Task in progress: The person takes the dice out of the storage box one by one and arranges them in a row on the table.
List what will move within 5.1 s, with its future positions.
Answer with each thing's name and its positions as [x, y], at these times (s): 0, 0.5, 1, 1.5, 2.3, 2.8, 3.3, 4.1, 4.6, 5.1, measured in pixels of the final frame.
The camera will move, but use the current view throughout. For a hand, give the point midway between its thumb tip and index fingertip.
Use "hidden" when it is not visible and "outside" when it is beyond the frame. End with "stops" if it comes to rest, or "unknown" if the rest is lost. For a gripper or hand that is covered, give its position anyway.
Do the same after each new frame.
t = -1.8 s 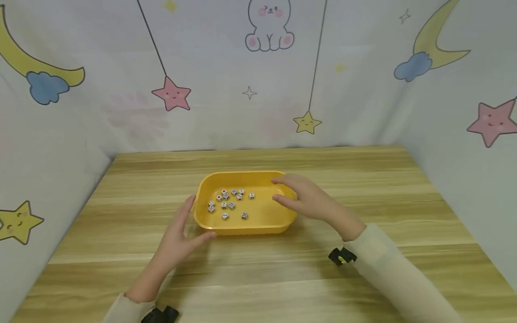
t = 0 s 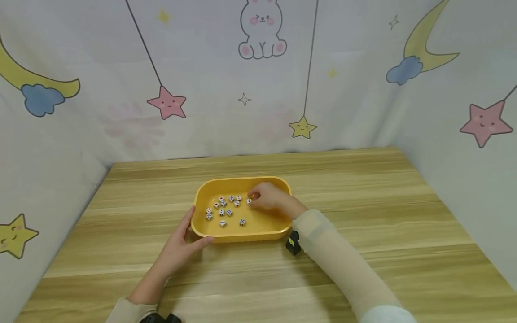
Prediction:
small white die: [249, 202] [248, 202] [249, 198] [269, 181] [304, 182] [303, 192] [302, 195] stops
right hand: [244, 200] [245, 203] [244, 198] [263, 183] [297, 183] [298, 194] [297, 197] [296, 197] [298, 187] [276, 175]

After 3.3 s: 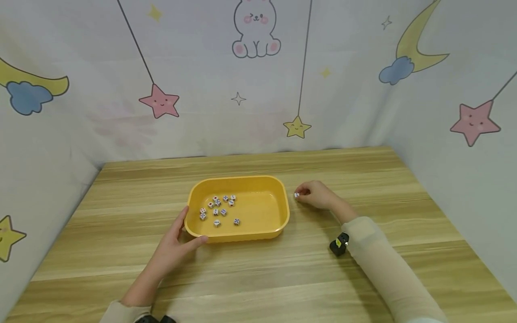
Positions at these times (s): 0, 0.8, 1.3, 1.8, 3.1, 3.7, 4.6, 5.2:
small white die: [237, 222] [237, 222] [237, 222] [237, 222] [237, 222] [236, 221] [237, 219] [261, 189]
right hand: [291, 196] [290, 196] [292, 186] [270, 174] [232, 211] [234, 219] [234, 219] [257, 191]

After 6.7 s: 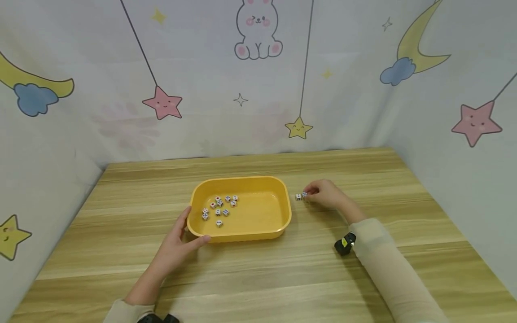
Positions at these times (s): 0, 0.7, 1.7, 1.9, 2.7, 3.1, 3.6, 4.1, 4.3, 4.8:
right hand: [299, 196] [298, 197] [299, 185] [292, 178] [256, 184] [235, 197] [220, 209] [215, 218] [217, 220] [217, 223]

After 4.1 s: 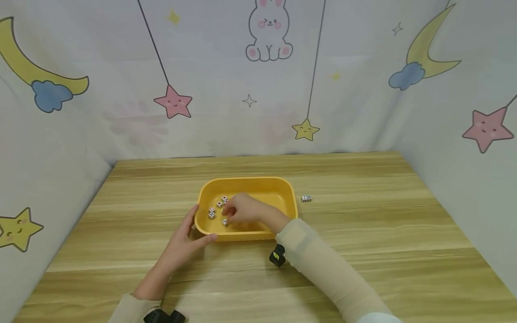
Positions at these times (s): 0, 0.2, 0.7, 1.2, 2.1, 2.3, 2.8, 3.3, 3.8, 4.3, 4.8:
small white die: [225, 222] [225, 222] [225, 223] [225, 220] [294, 183] [305, 184] [319, 189] [315, 193] [315, 197] stops
right hand: [222, 217] [223, 220] [223, 223] [223, 221] [287, 185] [298, 184] [313, 190] [310, 194] [309, 197] [308, 198] [307, 183]

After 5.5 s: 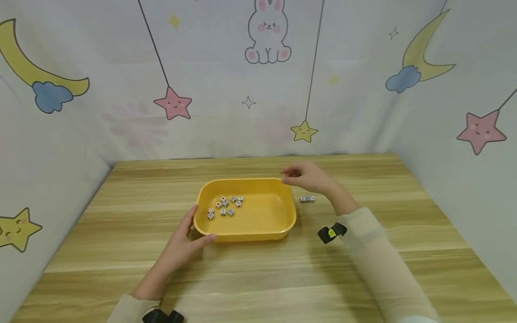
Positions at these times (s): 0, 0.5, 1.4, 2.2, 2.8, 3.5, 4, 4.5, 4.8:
small white die: [231, 213] [231, 213] [231, 213] [231, 213] [231, 215] [251, 187] [309, 175] [319, 187] [321, 191]
right hand: [277, 177] [252, 184] [233, 200] [231, 210] [228, 216] [248, 189] [303, 177] [314, 188] [315, 192]

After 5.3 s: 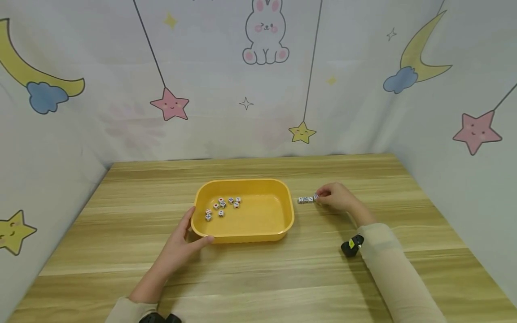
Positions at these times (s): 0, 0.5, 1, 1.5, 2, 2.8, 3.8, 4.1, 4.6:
right hand: [311, 198] [310, 200] [310, 187] [287, 171] [255, 175] [234, 188] [217, 210] [217, 213] [217, 216]

